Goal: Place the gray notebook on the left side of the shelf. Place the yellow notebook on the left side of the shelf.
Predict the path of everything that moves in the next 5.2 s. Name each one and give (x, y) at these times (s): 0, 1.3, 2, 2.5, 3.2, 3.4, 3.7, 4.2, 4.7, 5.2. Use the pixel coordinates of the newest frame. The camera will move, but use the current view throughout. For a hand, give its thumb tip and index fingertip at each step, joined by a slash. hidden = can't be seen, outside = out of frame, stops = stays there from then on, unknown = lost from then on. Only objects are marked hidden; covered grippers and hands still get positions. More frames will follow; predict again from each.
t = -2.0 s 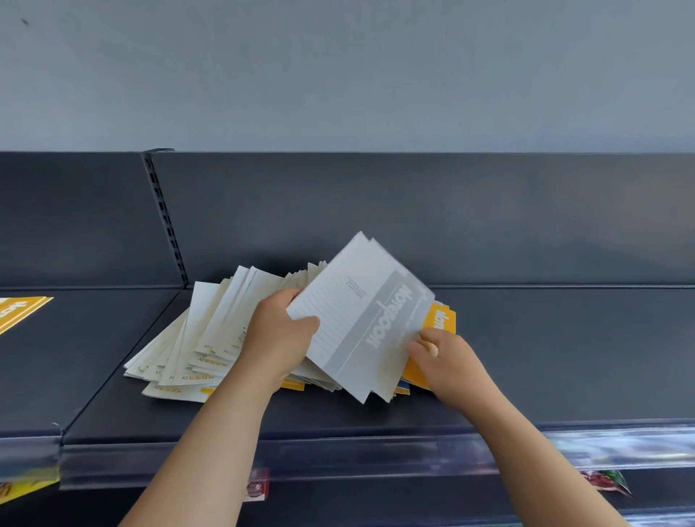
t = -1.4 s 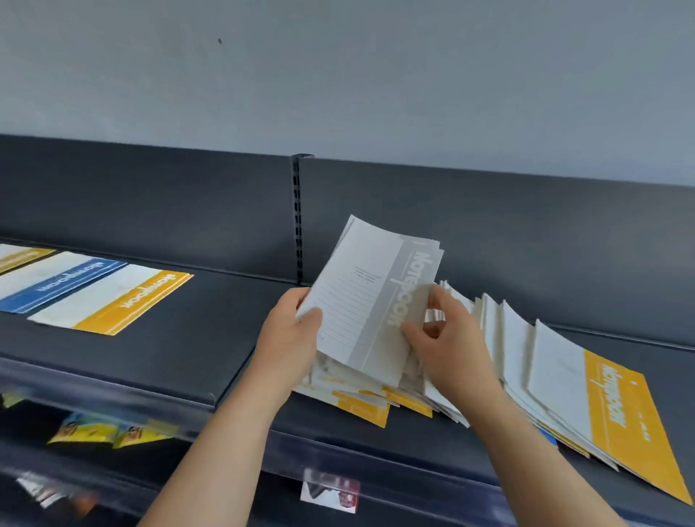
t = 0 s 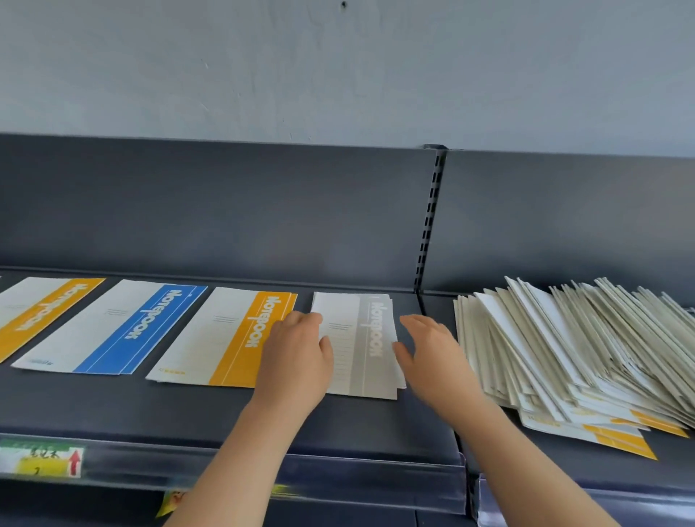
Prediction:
yellow and white notebooks: hidden outside outside outside outside outside (652, 382) (169, 454) outside outside
left hand: (325, 325)/(320, 303) outside outside outside outside (682, 349)/(684, 323) (521, 373)/(518, 345) (93, 495)/(122, 423) outside outside
right hand: (400, 338)/(403, 331) outside outside outside outside outside (605, 363)/(602, 330) (269, 414)/(287, 371) (78, 368)/(109, 339) (24, 316)/(54, 303)

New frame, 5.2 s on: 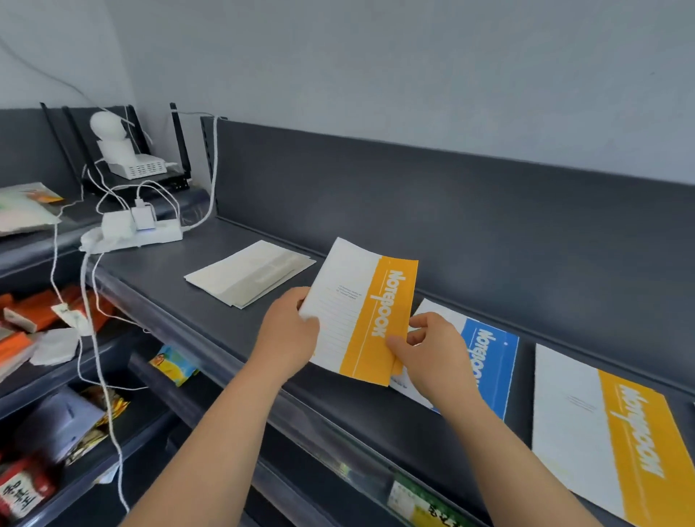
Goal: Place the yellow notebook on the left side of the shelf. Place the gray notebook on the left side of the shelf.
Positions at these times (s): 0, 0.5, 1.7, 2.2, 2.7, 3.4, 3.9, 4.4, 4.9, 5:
yellow and white notebooks: (361, 312) (333, 306) (344, 306) stops
left hand: (309, 315)/(328, 295) (294, 300)/(309, 293) (628, 448)/(629, 408) outside outside unknown
right hand: (392, 328)/(407, 318) (353, 320)/(370, 322) outside unknown

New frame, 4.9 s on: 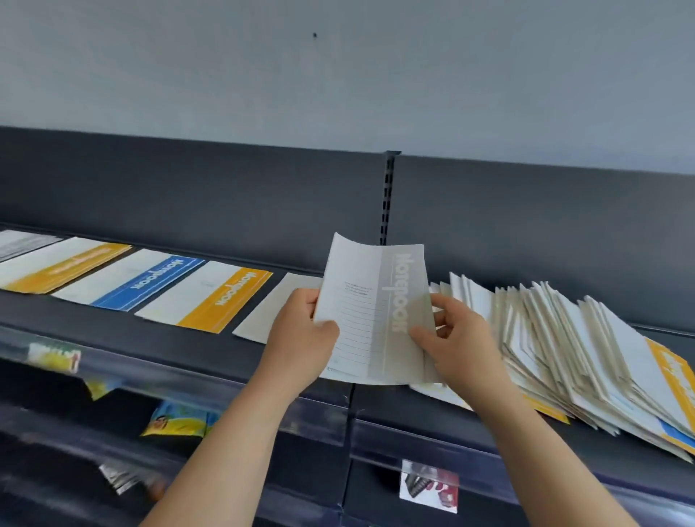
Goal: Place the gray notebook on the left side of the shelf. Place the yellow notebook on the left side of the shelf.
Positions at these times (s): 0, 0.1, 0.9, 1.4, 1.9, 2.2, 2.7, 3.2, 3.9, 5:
gray and white notebooks: (375, 313) (333, 310) (210, 281) (65, 274) outside outside outside outside stops
left hand: (330, 320)/(337, 296) (287, 321)/(298, 293) (156, 284)/(175, 265) outside/(19, 255) outside outside outside outside outside (292, 294)/(311, 288)
right hand: (414, 324)/(414, 298) (370, 321)/(371, 296) (236, 290)/(241, 269) (93, 274)/(101, 258) outside outside outside outside (7, 270)/(40, 257) (355, 343)/(383, 328)

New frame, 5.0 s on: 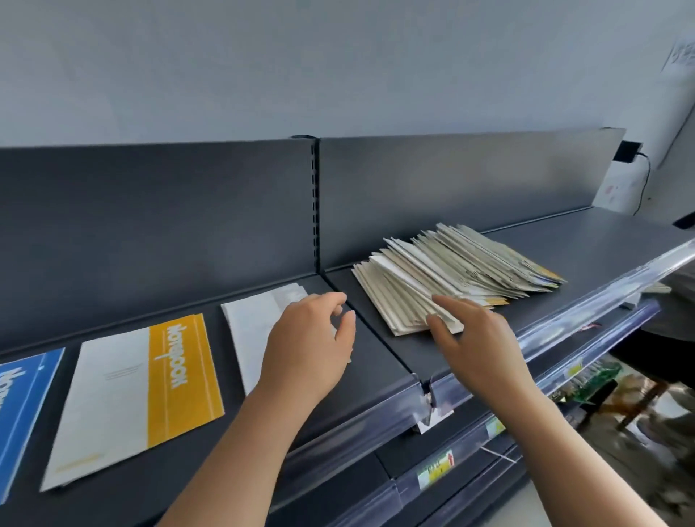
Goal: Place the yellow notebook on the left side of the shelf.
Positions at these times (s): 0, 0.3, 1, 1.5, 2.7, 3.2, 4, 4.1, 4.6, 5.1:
yellow and white notebooks: (538, 268) (538, 268) (531, 235) (535, 246) (443, 270) (178, 406) outside outside outside outside
left hand: (348, 304)/(348, 290) (415, 261)/(413, 257) (515, 236)/(503, 252) (500, 244)/(503, 250) (400, 303)/(395, 270) (80, 478)/(103, 423) outside outside outside outside
right hand: (429, 315)/(432, 293) (491, 268)/(490, 257) (531, 258)/(513, 257) (540, 259)/(518, 258) (441, 268)/(436, 245) (236, 372)/(224, 322) outside outside outside outside

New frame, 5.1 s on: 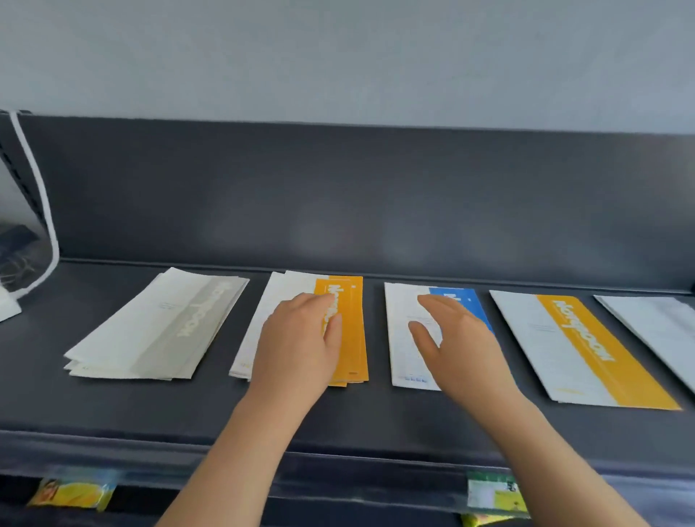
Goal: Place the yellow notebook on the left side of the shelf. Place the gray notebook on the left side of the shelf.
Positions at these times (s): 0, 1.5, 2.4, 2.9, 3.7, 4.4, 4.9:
gray and white notebooks: outside outside outside outside outside outside (534, 377)
left hand: (336, 307)/(334, 294) outside outside outside outside outside outside
right hand: (414, 316)/(418, 291) outside outside outside outside outside outside

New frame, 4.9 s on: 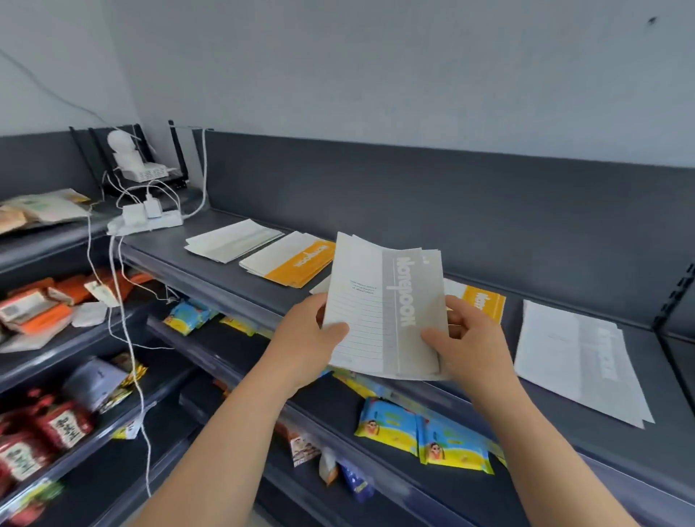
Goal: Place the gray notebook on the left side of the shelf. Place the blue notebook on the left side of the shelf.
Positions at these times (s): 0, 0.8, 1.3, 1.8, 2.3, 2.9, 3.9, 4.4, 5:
gray and white notebooks: (386, 310) (281, 258) (260, 252) (261, 262) (256, 250) (256, 250) hidden hidden hidden
left hand: (344, 320)/(358, 297) (236, 246)/(246, 240) (209, 229)/(216, 225) (204, 237)/(209, 233) (231, 225)/(243, 220) (340, 272)/(354, 263) outside outside outside
right hand: (430, 330)/(429, 296) (290, 256)/(291, 243) (245, 241)/(251, 236) (234, 243)/(249, 243) (260, 239)/(275, 231) (388, 310)/(409, 295) outside outside outside

